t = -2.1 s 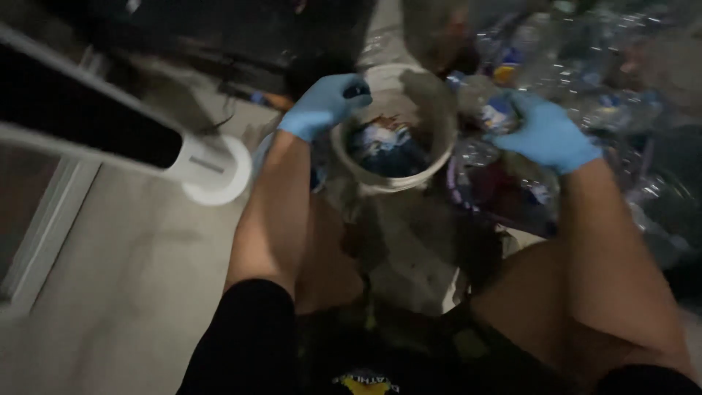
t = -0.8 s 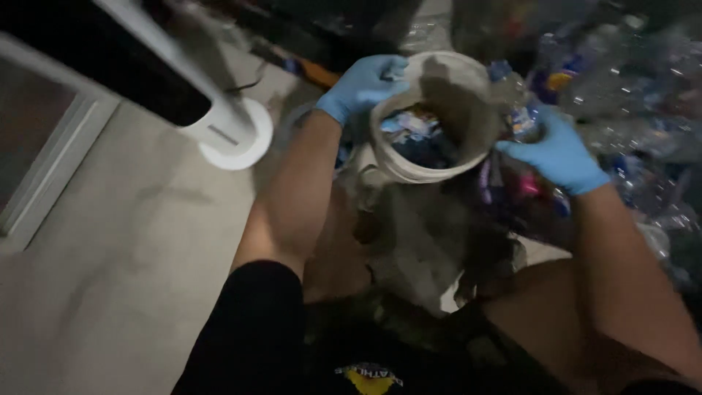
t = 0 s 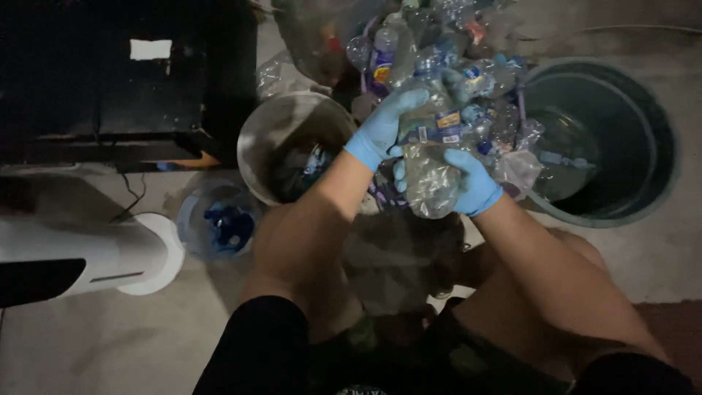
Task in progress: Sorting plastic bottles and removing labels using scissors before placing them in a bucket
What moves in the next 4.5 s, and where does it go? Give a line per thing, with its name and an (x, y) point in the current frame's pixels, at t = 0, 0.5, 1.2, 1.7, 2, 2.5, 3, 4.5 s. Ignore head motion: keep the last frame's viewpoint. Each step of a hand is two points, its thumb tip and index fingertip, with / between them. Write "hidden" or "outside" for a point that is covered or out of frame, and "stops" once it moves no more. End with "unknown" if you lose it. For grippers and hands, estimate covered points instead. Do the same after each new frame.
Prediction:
crumpled clear plastic bottle: (431, 148) (402, 130) (365, 128) (365, 127) (353, 119) (352, 118) (362, 121) (353, 100)
dark-handled scissors: hidden hidden hidden (393, 177) (405, 160) (425, 130) (421, 105) (410, 145)
blue and orange bottle label: (434, 128) (399, 108) (360, 113) (361, 113) (345, 106) (343, 104) (359, 108) (355, 88)
left hand: (432, 93)/(435, 80) (393, 66)/(407, 72) (357, 74)/(358, 64) (353, 73)/(354, 62) (338, 64)/(336, 58) (332, 65)/(324, 51) (346, 65)/(353, 47) (351, 51)/(331, 55)
right hand: (446, 150)/(397, 153) (436, 130)/(394, 132) (384, 196)/(393, 185) (385, 202)/(391, 185) (399, 184)/(414, 182) (428, 138)/(431, 122) (411, 136)/(411, 114) (406, 152)/(402, 159)

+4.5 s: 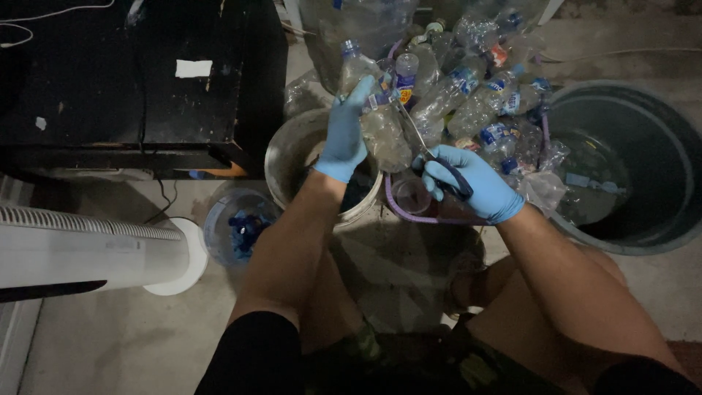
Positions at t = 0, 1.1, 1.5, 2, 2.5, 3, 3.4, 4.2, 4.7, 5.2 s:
crumpled clear plastic bottle: (376, 112) (361, 104) (371, 119) (373, 123) (421, 133) (426, 137) (422, 135) (429, 124) (432, 120) (434, 120)
dark-handled scissors: (430, 156) (429, 168) (410, 180) hidden hidden hidden hidden hidden hidden hidden
blue and orange bottle label: (378, 101) (368, 88) (372, 97) (376, 100) (441, 121) (439, 115) (433, 114) (447, 105) (450, 99) (453, 96)
left hand: (377, 67)/(357, 70) (351, 78)/(359, 64) (368, 100)/(367, 69) (365, 88)/(373, 75) (429, 116)/(415, 80) (428, 133)/(426, 117) (420, 126)/(421, 127) (391, 110)/(389, 103) (393, 106)/(395, 95) (386, 98)/(414, 97)
right hand: (426, 163)/(422, 169) (434, 176)/(427, 166) (410, 202)/(416, 193) (412, 186)/(423, 188) (436, 144)/(446, 108) (441, 140)/(455, 99) (439, 140)/(449, 101) (448, 136)/(462, 96) (450, 132)/(463, 94) (453, 133)/(464, 93)

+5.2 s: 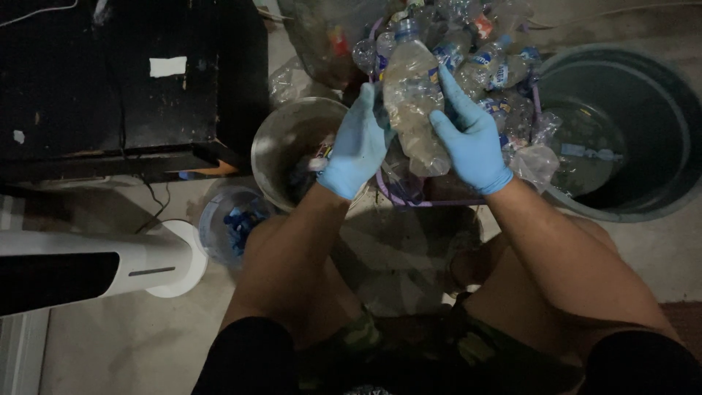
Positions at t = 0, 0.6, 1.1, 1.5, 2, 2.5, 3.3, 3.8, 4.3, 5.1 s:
crumpled clear plastic bottle: (415, 103) (413, 100) (415, 105) (415, 109) (436, 101) (389, 108) (375, 130) (415, 142) (413, 124) (414, 106)
blue and orange bottle label: (432, 76) (396, 108) (405, 107) (404, 107) (348, 114) (323, 157) hidden hidden hidden hidden
left hand: (364, 83)/(394, 79) (397, 96)/(393, 87) (400, 98)/(385, 82) (401, 100)/(389, 88) (337, 109)/(348, 96) (324, 156)/(331, 149) (365, 68)/(374, 58) (410, 79)/(433, 62) (427, 76)/(414, 66) (398, 100)/(390, 93)
right hand: (435, 115)/(443, 72) (406, 144)/(439, 77) (412, 150)/(406, 131) (405, 146)/(407, 131) (433, 134)/(434, 128) (397, 134)/(430, 132) (385, 155)/(378, 145) (445, 148)/(379, 154) (402, 137)/(394, 147) (403, 151)/(409, 144)

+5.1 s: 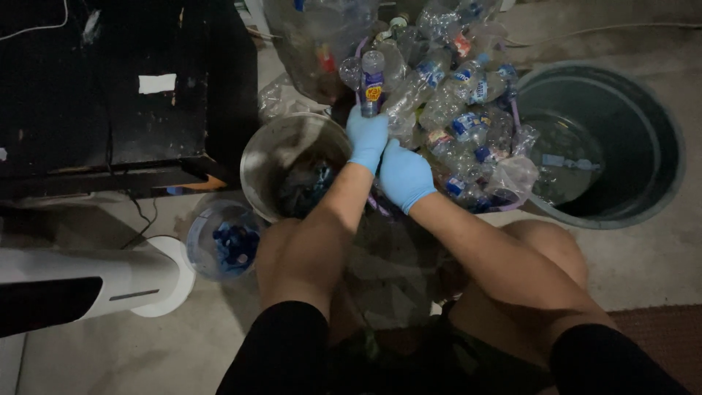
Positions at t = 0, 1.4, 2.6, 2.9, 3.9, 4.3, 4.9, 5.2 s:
crumpled clear plastic bottle: (399, 121) (611, 88) (554, 185) stops
clear bottle with blue label: (467, 125) (467, 125) (467, 125) (467, 125) (489, 111) (440, 109) (390, 128) (408, 121)
dark blue bottle cap: hidden hidden hidden hidden hidden hidden (436, 95) (452, 82)
left hand: (383, 115)/(376, 109) (334, 131)/(318, 132) (342, 143)/(339, 155) (345, 141)/(343, 153) (350, 139)/(347, 147) (401, 143)/(384, 69) (386, 173)/(367, 107) (398, 178)/(383, 117)
right hand: (390, 163)/(395, 157) (590, 108)/(591, 104) (567, 157)/(570, 150) (522, 111)/(525, 111) (502, 115)/(521, 109) (451, 127)/(471, 80) (417, 82)/(408, 84) (439, 70)/(430, 76)

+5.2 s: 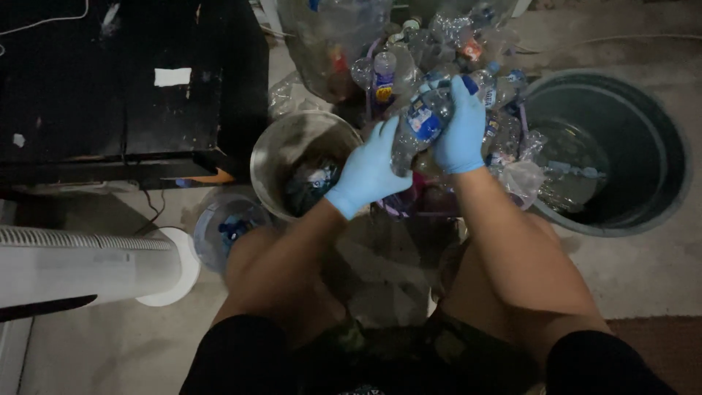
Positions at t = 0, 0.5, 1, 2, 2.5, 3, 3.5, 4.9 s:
clear bottle with blue label: (423, 122) (429, 119) (422, 122) (422, 128) (381, 136) (376, 148) (385, 149) (386, 156)
dark blue bottle cap: (468, 86) (477, 69) (466, 76) (459, 83) (370, 91) (342, 115) (347, 133) hidden
left hand: (412, 176)/(399, 117) (425, 179)/(406, 117) (421, 182)/(397, 122) (416, 177)/(397, 133) (397, 147)/(378, 112) (354, 106)/(354, 82) (362, 123)/(363, 122) (372, 135)/(366, 141)
right hand: (456, 74)/(447, 79) (462, 64)/(448, 72) (452, 72)/(444, 74) (429, 81)/(433, 80) (374, 153)/(388, 92) (384, 192)/(380, 155) (397, 183)/(396, 134) (376, 183)/(381, 145)

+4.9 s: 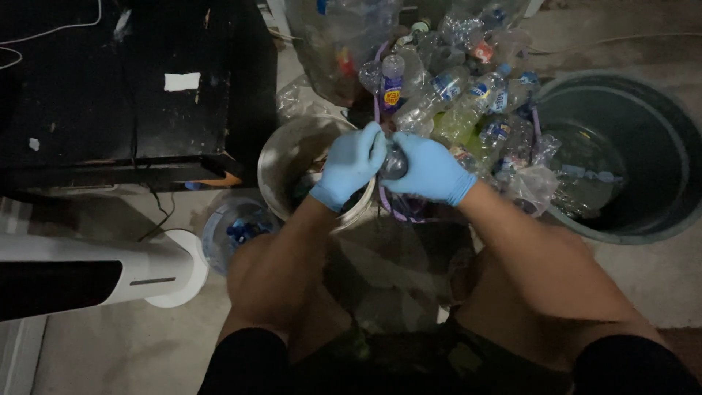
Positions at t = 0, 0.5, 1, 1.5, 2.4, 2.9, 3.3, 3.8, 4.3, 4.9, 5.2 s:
clear bottle with blue label: (395, 160) (427, 203) (400, 155) (408, 157) (343, 190) (345, 195) (367, 163) (445, 133) (392, 110) (371, 120) (366, 115)
left hand: (381, 139)/(375, 145) (402, 163)/(400, 167) (381, 126)/(373, 131) (318, 154)/(317, 134) (233, 217)/(228, 214) (238, 184)/(230, 185) (357, 153)/(358, 127) (453, 159)/(438, 87) (412, 117)/(393, 79) (392, 129)/(380, 90) (385, 116)/(365, 77)
right hand: (384, 187)/(390, 149) (415, 205)/(391, 179) (392, 178)/(402, 143) (397, 186)/(403, 153) (323, 210)/(318, 176) (320, 214)/(321, 179) (355, 167)/(357, 129) (441, 120)/(450, 96) (440, 157)/(428, 149) (407, 199)/(409, 190) (413, 187)/(420, 183)

